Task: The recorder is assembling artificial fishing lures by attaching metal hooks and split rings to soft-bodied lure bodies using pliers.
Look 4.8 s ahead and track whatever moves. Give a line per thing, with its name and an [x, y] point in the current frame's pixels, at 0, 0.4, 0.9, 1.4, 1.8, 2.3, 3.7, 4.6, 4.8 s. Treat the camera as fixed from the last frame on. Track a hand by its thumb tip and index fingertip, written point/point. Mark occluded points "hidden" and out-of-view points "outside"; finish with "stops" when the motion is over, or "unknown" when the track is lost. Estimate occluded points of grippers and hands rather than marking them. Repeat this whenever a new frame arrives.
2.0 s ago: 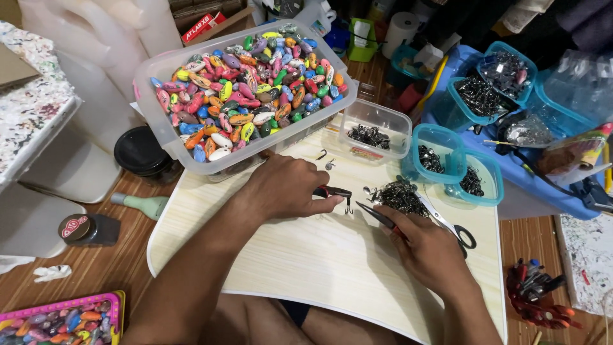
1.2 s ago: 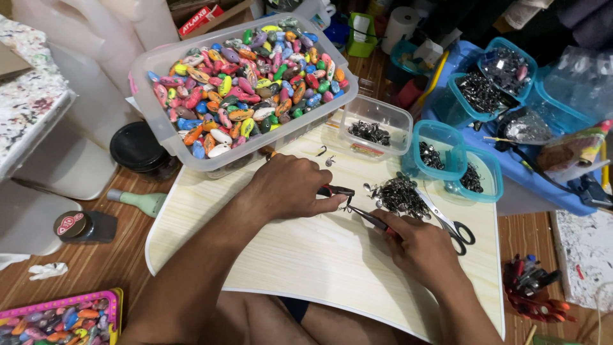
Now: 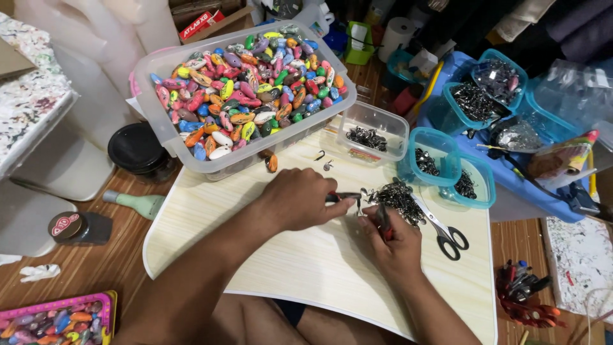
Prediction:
short pliers with red and black handles: [338, 196] [335, 173] [329, 161] [330, 159] [325, 151] [324, 149] [336, 164] [339, 168] [338, 169]
long-nose pliers with red handles: [385, 223] [409, 200] [441, 161] [381, 192] [356, 203] [381, 191] [392, 184] [391, 189] [375, 201]
black fishing hook with silver spinner: [360, 207] [373, 199] hidden hidden hidden hidden hidden hidden hidden
left hand: [349, 200]/[329, 195] [350, 178]/[344, 178] [343, 167]/[338, 174] [344, 168]/[341, 172] [339, 161]/[338, 165] [338, 159]/[336, 165] [347, 181]/[344, 181] [349, 183]/[353, 178] [348, 183]/[353, 178]
right hand: [361, 221]/[363, 211] [384, 201]/[382, 200] [414, 165]/[411, 159] [377, 200]/[377, 186] [363, 210]/[363, 197] [380, 204]/[377, 194] [371, 197]/[372, 183] [364, 195]/[366, 189] [360, 200]/[362, 194]

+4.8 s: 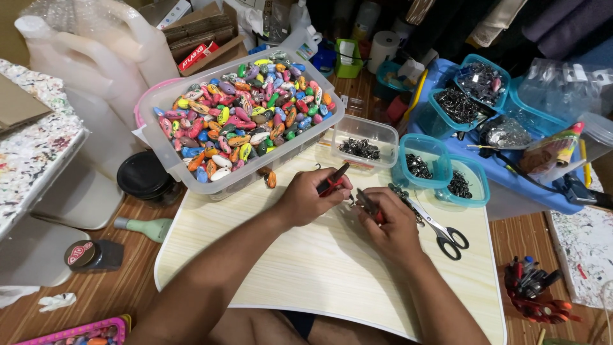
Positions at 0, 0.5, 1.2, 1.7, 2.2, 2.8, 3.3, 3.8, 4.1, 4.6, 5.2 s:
short pliers with red and black handles: [333, 180] [337, 189] [334, 191] [333, 192] [324, 182] [317, 181] [321, 185] [326, 186] [328, 187] [326, 183] [322, 194]
long-nose pliers with red handles: [372, 208] [387, 212] [382, 212] [381, 211] [389, 191] [350, 225] [349, 222] [353, 219] [355, 222] [356, 226] [375, 218]
black fishing hook with silver spinner: [352, 199] [363, 196] [359, 196] [358, 197] [346, 186] [340, 187] [343, 189] [347, 190] [350, 190] [348, 188] [342, 204]
left hand: [344, 193]/[348, 188] [341, 194]/[338, 200] [336, 196]/[325, 203] [336, 198]/[324, 203] [334, 187]/[315, 187] [329, 185]/[305, 187] [334, 189]/[312, 189] [339, 190]/[318, 191] [341, 192]/[320, 192] [339, 189]/[318, 186] [334, 200]/[311, 196]
right hand: [357, 208]/[358, 203] [371, 201]/[369, 207] [365, 204]/[366, 206] [365, 203]/[365, 207] [374, 206]/[370, 190] [350, 245]/[353, 199] [346, 238]/[355, 192] [353, 231]/[359, 192] [358, 233]/[360, 192] [347, 252]/[361, 191] [382, 230]/[370, 207]

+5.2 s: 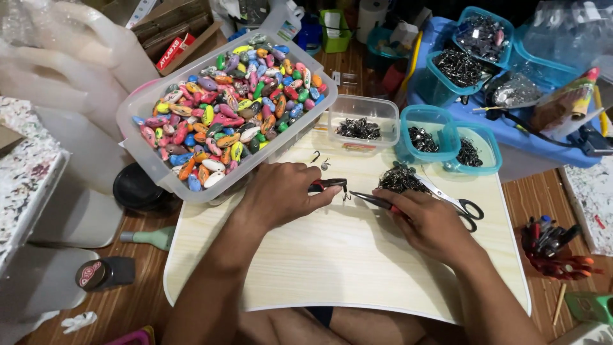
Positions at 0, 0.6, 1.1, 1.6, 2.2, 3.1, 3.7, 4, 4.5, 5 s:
long-nose pliers with red handles: [381, 202] [377, 208] [380, 208] [367, 220] [368, 216] [390, 200] [387, 199] [385, 206] [381, 214] [381, 214]
black fishing hook with silver spinner: [346, 192] [344, 196] [340, 184] [340, 179] [345, 182] [337, 188] [339, 195] [339, 199] [341, 205] [346, 204]
left hand: [336, 190]/[312, 187] [338, 192]/[313, 190] [333, 181]/[307, 183] [333, 178]/[308, 179] [339, 180]/[313, 178] [328, 185]/[304, 187] [329, 191]/[307, 194] [329, 195]/[307, 195] [333, 199]/[310, 200] [339, 201]/[314, 202]
right hand: [390, 213]/[376, 191] [386, 219]/[370, 196] [383, 230]/[372, 183] [373, 240]/[358, 192] [362, 242]/[356, 186] [396, 218]/[378, 188] [387, 216]/[378, 205] [384, 224]/[369, 207] [387, 224]/[369, 202] [392, 222]/[370, 199]

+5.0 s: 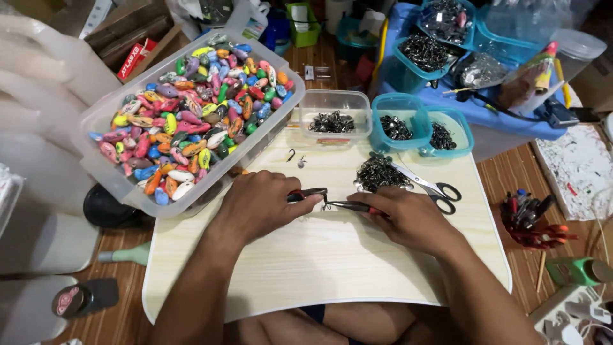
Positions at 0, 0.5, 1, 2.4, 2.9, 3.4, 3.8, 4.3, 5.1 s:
short pliers with red and black handles: [304, 194] [306, 191] [304, 185] [320, 189] [319, 187] [319, 187] [314, 186] [316, 188] [305, 176]
long-nose pliers with red handles: [361, 207] [360, 206] [359, 201] [379, 207] [403, 179] [385, 192] [380, 193] [375, 203] [369, 188]
black fishing hook with silver spinner: [326, 201] [326, 199] [323, 192] [337, 194] [338, 190] [337, 191] [333, 188] [334, 191] [325, 180]
left hand: [318, 199]/[293, 202] [320, 194]/[298, 200] [318, 188]/[297, 191] [335, 190]/[313, 199] [333, 187]/[312, 200] [332, 185]/[311, 200] [328, 186]/[307, 196] [328, 185]/[308, 199] [317, 176]/[299, 182]
right hand: [373, 214]/[350, 193] [371, 213]/[350, 194] [368, 210]/[351, 188] [383, 216]/[378, 178] [403, 192]/[406, 154] [378, 214]/[386, 164] [374, 210]/[380, 169] [371, 221]/[370, 180] [380, 195]/[374, 179]

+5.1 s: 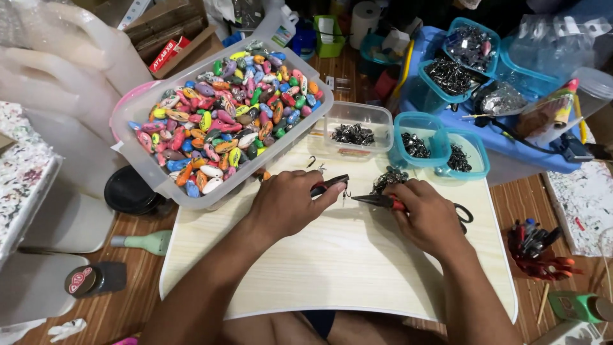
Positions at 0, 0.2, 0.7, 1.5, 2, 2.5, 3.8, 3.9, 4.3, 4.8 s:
long-nose pliers with red handles: [385, 201] [384, 199] [383, 200] [387, 213] [396, 192] [426, 153] [419, 178] [420, 176] [385, 192] [383, 188]
black fishing hook with silver spinner: [346, 191] [346, 192] [346, 193] [353, 193] [363, 185] hidden hidden hidden hidden hidden
left hand: [340, 186]/[320, 190] [341, 187]/[320, 192] [342, 187]/[320, 193] [346, 193]/[324, 196] [342, 184]/[324, 186] [332, 181]/[316, 181] [333, 192]/[322, 194] [341, 195]/[331, 196] [353, 196]/[353, 189] [346, 185]/[347, 184]
right hand: [395, 209]/[390, 193] [395, 208]/[387, 190] [392, 206]/[387, 191] [365, 211]/[365, 200] [369, 191]/[368, 185] [397, 158]/[396, 157] [411, 186]/[411, 183] [401, 186]/[401, 185] [365, 202]/[363, 198] [355, 209]/[361, 188]

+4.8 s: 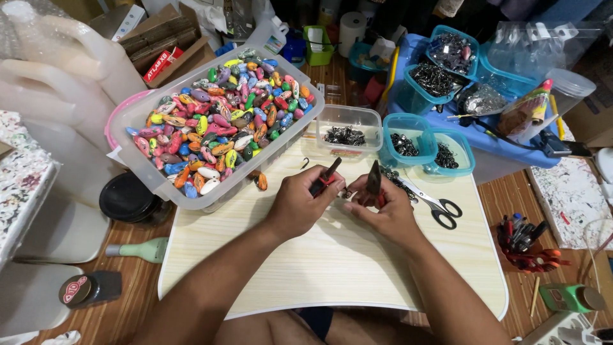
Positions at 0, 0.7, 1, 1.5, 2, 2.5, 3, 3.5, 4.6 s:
short pliers with red and black handles: [326, 177] [331, 186] [325, 179] [328, 182] [332, 184] [329, 182] [335, 190] [337, 193] [339, 196]
long-nose pliers with red handles: [374, 186] [384, 186] [372, 196] [388, 181] [383, 189] [381, 194] [378, 198] [389, 186] [379, 179]
black fishing hook with silver spinner: [346, 194] [348, 192] [343, 176] [354, 181] [352, 181] [352, 182] [354, 186] hidden [353, 184]
left hand: [339, 183]/[340, 182] [339, 189]/[341, 183] [334, 182]/[336, 174] [341, 188]/[343, 179] [340, 189]/[346, 179] [340, 187]/[344, 179] [342, 191]/[354, 175] [343, 193]/[359, 175] [336, 197]/[353, 176]
right hand: [348, 207]/[353, 187] [354, 197]/[362, 183] [357, 198]/[356, 186] [360, 196]/[363, 175] [358, 194]/[361, 189] [356, 192]/[359, 189] [356, 196]/[358, 193] [358, 196]/[362, 185] [352, 203]/[357, 193]

